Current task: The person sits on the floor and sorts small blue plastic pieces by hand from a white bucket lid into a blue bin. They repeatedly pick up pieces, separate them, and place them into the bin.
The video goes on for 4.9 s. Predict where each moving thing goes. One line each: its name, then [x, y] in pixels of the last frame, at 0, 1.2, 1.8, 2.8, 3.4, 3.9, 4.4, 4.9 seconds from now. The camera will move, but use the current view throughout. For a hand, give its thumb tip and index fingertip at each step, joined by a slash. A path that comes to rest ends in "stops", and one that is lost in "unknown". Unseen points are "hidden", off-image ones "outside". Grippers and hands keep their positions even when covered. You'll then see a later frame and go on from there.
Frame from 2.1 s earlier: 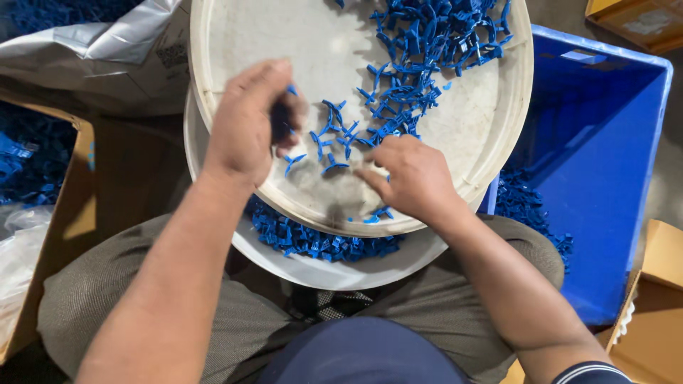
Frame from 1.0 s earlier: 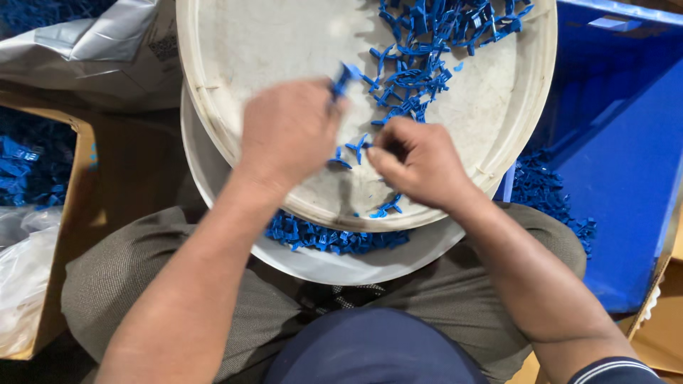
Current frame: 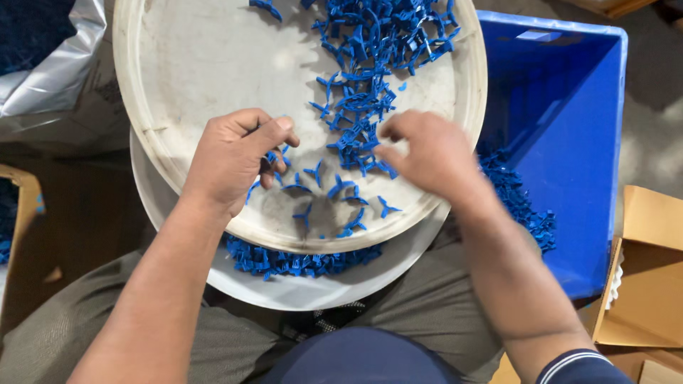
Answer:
handful of blue plastic clips: [273, 160] hidden [227, 123] [258, 119] [275, 131] [306, 163] [283, 162] hidden
left hand: [286, 123]/[285, 142] [313, 143]/[310, 160] [232, 69]/[232, 81] [290, 115]/[283, 122] [306, 129]/[297, 137] [292, 113]/[325, 146] [298, 133]/[296, 134] [335, 187]/[317, 175]
right hand: [375, 156]/[378, 141] [353, 152]/[342, 140] [334, 186]/[334, 180] [330, 188]/[323, 175] [320, 199]/[309, 186] [339, 162]/[334, 138] [379, 141]/[374, 117] [345, 186]/[341, 176]

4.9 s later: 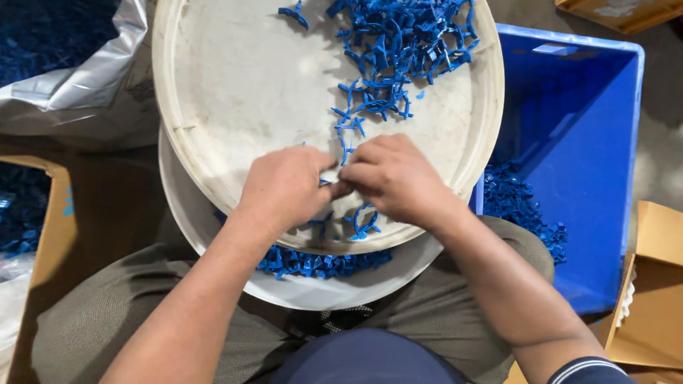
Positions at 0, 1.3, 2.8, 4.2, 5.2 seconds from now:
left hand: [343, 188]/[325, 176] [334, 168]/[329, 169] [332, 139]/[324, 152] [342, 149]/[338, 169] [344, 160]/[337, 164]
right hand: [354, 188]/[349, 178] [349, 147]/[351, 140] [374, 148]/[373, 147] [353, 166]/[358, 159] [402, 94]/[401, 95]

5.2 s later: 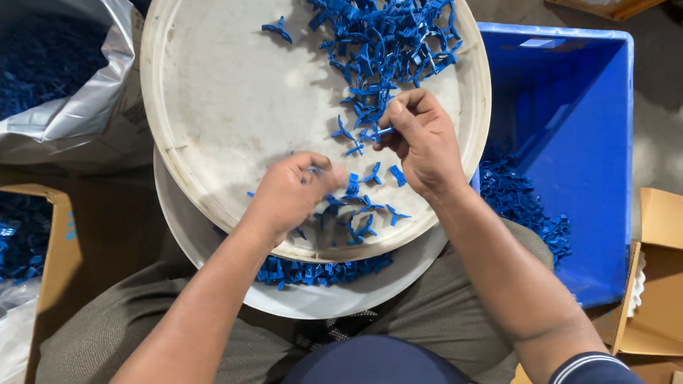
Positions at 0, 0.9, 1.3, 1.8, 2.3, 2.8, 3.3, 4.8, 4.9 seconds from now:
handful of blue plastic clips: hidden [308, 187] [302, 186] [310, 190] [302, 182] [299, 183] [304, 182] [334, 192] [328, 192]
left hand: [340, 173]/[334, 177] [323, 167]/[323, 160] [321, 161]/[317, 161] [310, 147]/[321, 162] [309, 146]/[314, 151] [302, 145]/[308, 148] [317, 154]/[317, 154] [362, 200]/[345, 202] [355, 198]/[347, 203]
right hand: [390, 107]/[390, 109] [356, 169]/[364, 154] [359, 165]/[364, 156] [360, 155]/[362, 141] [377, 147]/[377, 117] [373, 145]/[371, 138] [365, 155]/[375, 152] [351, 154]/[360, 161] [359, 153]/[367, 163]

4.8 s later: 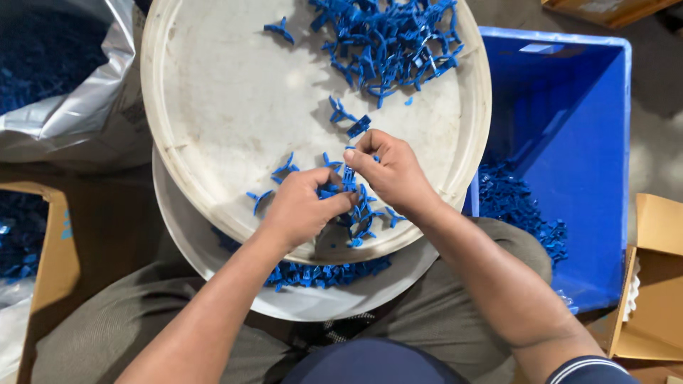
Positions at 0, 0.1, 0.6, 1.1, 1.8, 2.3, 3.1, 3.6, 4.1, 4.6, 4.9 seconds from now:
handful of blue plastic clips: [329, 191] [323, 190] [302, 185] [302, 175] [318, 175] [319, 178] [304, 166] [343, 151] [377, 137] [433, 100] outside
left hand: [357, 199]/[340, 201] [351, 197]/[342, 202] [311, 158]/[310, 158] [326, 158]/[319, 164] [342, 190]/[328, 172] [345, 191]/[330, 172] [332, 153]/[332, 153] [449, 226]/[439, 187] [197, 77]/[212, 92] [295, 120]/[295, 121] [335, 169]/[346, 155]
right hand: [347, 152]/[356, 160] [355, 152]/[362, 162] [368, 134]/[381, 112] [352, 158]/[356, 149] [367, 180]/[357, 168] [354, 156]/[358, 161] [352, 154]/[324, 182] [349, 107]/[314, 104] [418, 100]/[377, 92] [486, 54]/[436, 47] outside

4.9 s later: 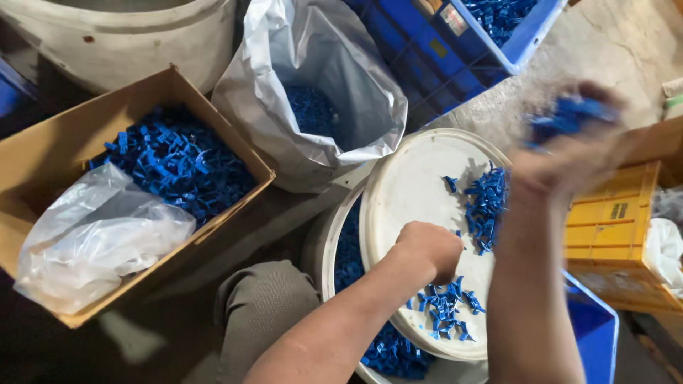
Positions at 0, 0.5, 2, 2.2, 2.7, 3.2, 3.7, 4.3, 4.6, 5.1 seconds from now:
small heap of blue plastic clips: [446, 306] [446, 306] [425, 312] [434, 289] [431, 295] [425, 299] [418, 301] [424, 314] [416, 313] [423, 314]
left hand: [436, 264]/[440, 261] [417, 247]/[418, 244] [391, 221]/[388, 221] [393, 222]/[393, 221] [401, 232]/[407, 228] [399, 238]/[406, 230] [397, 237]/[405, 228] [398, 236]/[411, 226] [394, 245]/[407, 237] [383, 279]/[388, 268]
right hand: [610, 100]/[579, 82] [443, 240]/[447, 238] [387, 281]/[392, 276] [388, 304]/[392, 292] [421, 337]/[421, 322] [409, 319]/[422, 283] [414, 324]/[418, 289] [428, 330]/[422, 314] [414, 354]/[408, 339] [430, 353]/[430, 344]

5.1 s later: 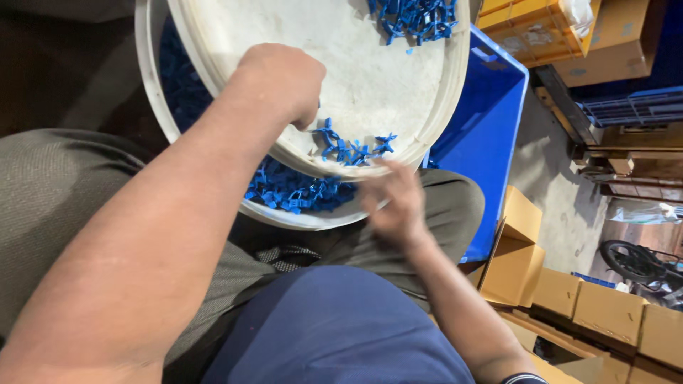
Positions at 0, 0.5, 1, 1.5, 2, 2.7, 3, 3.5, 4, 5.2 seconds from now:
small heap of blue plastic clips: [352, 148] [334, 137] [343, 141] [314, 177] hidden hidden hidden hidden hidden hidden
few tangled blue plastic clips: hidden hidden hidden hidden hidden [407, 37] [387, 54] [345, 101] [355, 88] [351, 105]
left hand: [290, 118]/[295, 101] [300, 120]/[306, 112] [306, 143]/[330, 138] [311, 158]/[332, 163] [295, 120]/[304, 104] [291, 130]/[287, 131] [280, 96]/[277, 90] [321, 86]/[316, 50] [361, 104]/[349, 103] [327, 60]/[306, 50]
right hand: [366, 188]/[363, 180] [319, 147]/[325, 125] [338, 151]/[341, 134] [332, 212]/[319, 198] [380, 157]/[378, 144] [427, 41]/[456, 9] [382, 84]/[400, 47] [388, 98]/[381, 76] [366, 94]/[372, 85] [344, 100]/[341, 91]

